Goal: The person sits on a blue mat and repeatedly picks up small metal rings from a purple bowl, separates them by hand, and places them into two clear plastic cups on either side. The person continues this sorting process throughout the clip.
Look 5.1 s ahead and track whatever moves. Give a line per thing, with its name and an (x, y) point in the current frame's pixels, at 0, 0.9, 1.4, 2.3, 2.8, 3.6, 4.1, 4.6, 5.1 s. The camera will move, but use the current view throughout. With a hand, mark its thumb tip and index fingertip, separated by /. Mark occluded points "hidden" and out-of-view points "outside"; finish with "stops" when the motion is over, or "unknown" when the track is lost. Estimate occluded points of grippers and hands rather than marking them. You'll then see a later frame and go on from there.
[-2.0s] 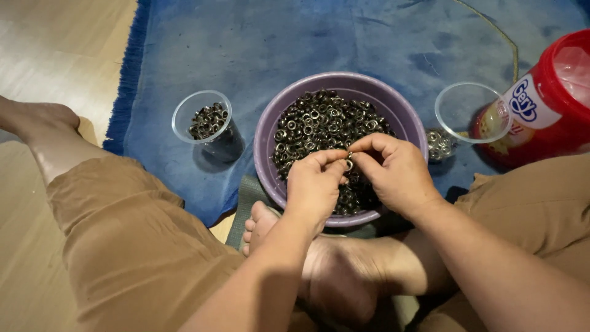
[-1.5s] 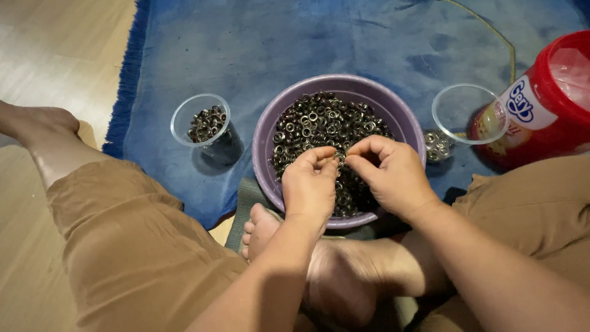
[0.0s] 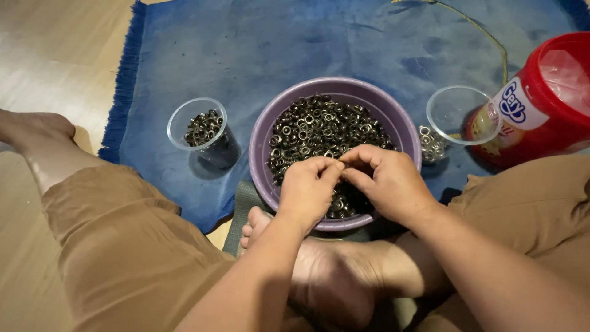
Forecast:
small metal ring: hidden hidden (336, 163) (341, 164) (455, 101) hidden hidden hidden hidden
left hand: (339, 166)/(345, 170) (341, 170)/(345, 164) (335, 165)/(338, 170) (345, 174)/(349, 174) (321, 167)/(327, 154) (333, 160)/(335, 154) (330, 163)/(333, 159) (191, 123)/(186, 120) (351, 159)/(346, 154)
right hand: (342, 171)/(335, 160) (349, 154)/(349, 163) (451, 99)/(439, 111) (347, 167)/(342, 167) (462, 102)/(452, 95) (330, 185)/(334, 176) (345, 163)/(338, 163) (333, 200)/(327, 194) (353, 158)/(345, 148)

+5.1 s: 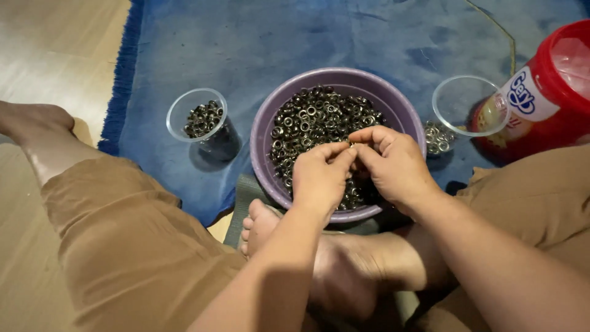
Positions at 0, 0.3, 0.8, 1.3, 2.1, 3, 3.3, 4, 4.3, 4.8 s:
left hand: (354, 151)/(349, 146) (351, 161)/(347, 151) (337, 152)/(339, 150) (336, 154)/(338, 152) (342, 160)/(338, 153) (342, 154)/(341, 147) (236, 100)/(229, 96) (203, 105)/(199, 102) (324, 139)/(326, 135) (345, 160)/(341, 153)
right hand: (357, 149)/(348, 140) (350, 150)/(347, 147) (352, 152)/(350, 141) (356, 159)/(354, 141) (353, 157)/(350, 142) (352, 153)/(344, 135) (341, 182)/(336, 164) (341, 190)/(337, 185) (349, 154)/(346, 150) (351, 159)/(343, 152)

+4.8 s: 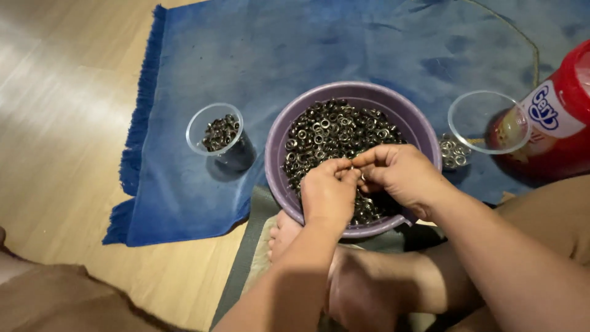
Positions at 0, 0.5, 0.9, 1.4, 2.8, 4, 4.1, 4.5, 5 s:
left hand: (355, 173)/(351, 166) (355, 173)/(348, 170) (359, 164)/(350, 172) (359, 173)/(348, 184) (344, 178)/(337, 170) (346, 159)/(348, 157) (348, 167)/(349, 162) (353, 195)/(366, 199) (356, 183)/(358, 175)
right hand: (361, 172)/(353, 165) (360, 170)/(357, 160) (351, 170)/(340, 162) (420, 119)/(415, 115) (351, 180)/(352, 175) (362, 156)/(358, 153) (362, 161)/(358, 157) (458, 104)/(454, 97) (466, 100)/(459, 106)

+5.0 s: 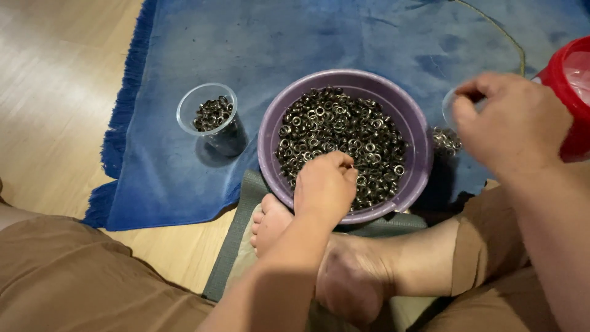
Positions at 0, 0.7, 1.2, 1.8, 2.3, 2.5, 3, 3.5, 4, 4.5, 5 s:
small metal ring: hidden hidden (350, 156) (351, 161) (355, 158) (345, 156) (205, 87) hidden hidden hidden hidden
left hand: (352, 173)/(354, 165) (352, 167)/(353, 165) (341, 158)/(346, 156) (342, 160)/(351, 155) (352, 164)/(356, 158) (337, 154)/(341, 152) (199, 92)/(194, 86) (339, 130)/(341, 130) (360, 153)/(353, 148) (362, 162)/(358, 147) (350, 151)/(350, 145)
right hand: (465, 94)/(457, 100) (358, 168)/(345, 163) (351, 164)/(346, 152) (362, 165)/(358, 160) (359, 163)/(356, 163) (353, 159)/(349, 155) (347, 175)/(347, 165) (344, 180)/(340, 169) (359, 156)/(357, 142) (358, 146)/(363, 138) (359, 146)/(351, 130)

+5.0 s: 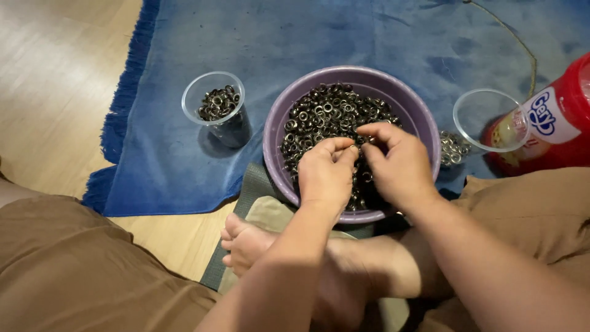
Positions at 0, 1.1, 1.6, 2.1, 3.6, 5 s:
left hand: (354, 149)/(355, 143) (349, 152)/(356, 140) (357, 151)/(363, 152) (362, 152)/(359, 145) (296, 126)/(298, 122) (351, 142)/(354, 138)
right hand: (364, 145)/(357, 127) (502, 112)/(484, 105) (360, 162)/(352, 144) (361, 158)/(352, 145) (366, 167)/(367, 143) (361, 139)/(353, 137)

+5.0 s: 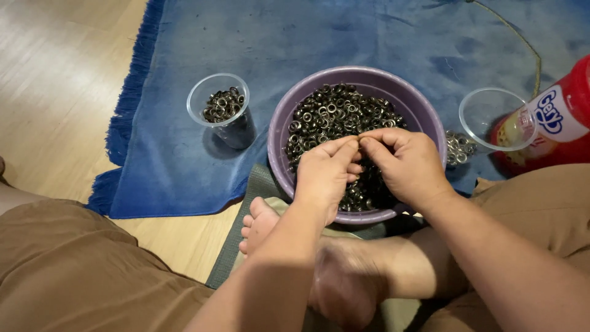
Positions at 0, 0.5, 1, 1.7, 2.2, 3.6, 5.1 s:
small metal ring: hidden hidden hidden (361, 146) (353, 141) (358, 163) (369, 147)
left hand: (356, 143)/(358, 139) (310, 122)/(321, 125) (212, 83)/(204, 92) (350, 149)/(352, 146) (354, 152)/(355, 143) (365, 169)/(363, 160) (369, 148)/(366, 153)
right hand: (365, 141)/(358, 138) (371, 143)/(371, 132) (352, 163)/(348, 158) (356, 154)/(358, 139) (365, 148)/(364, 137) (368, 156)/(363, 130) (369, 156)/(364, 137)

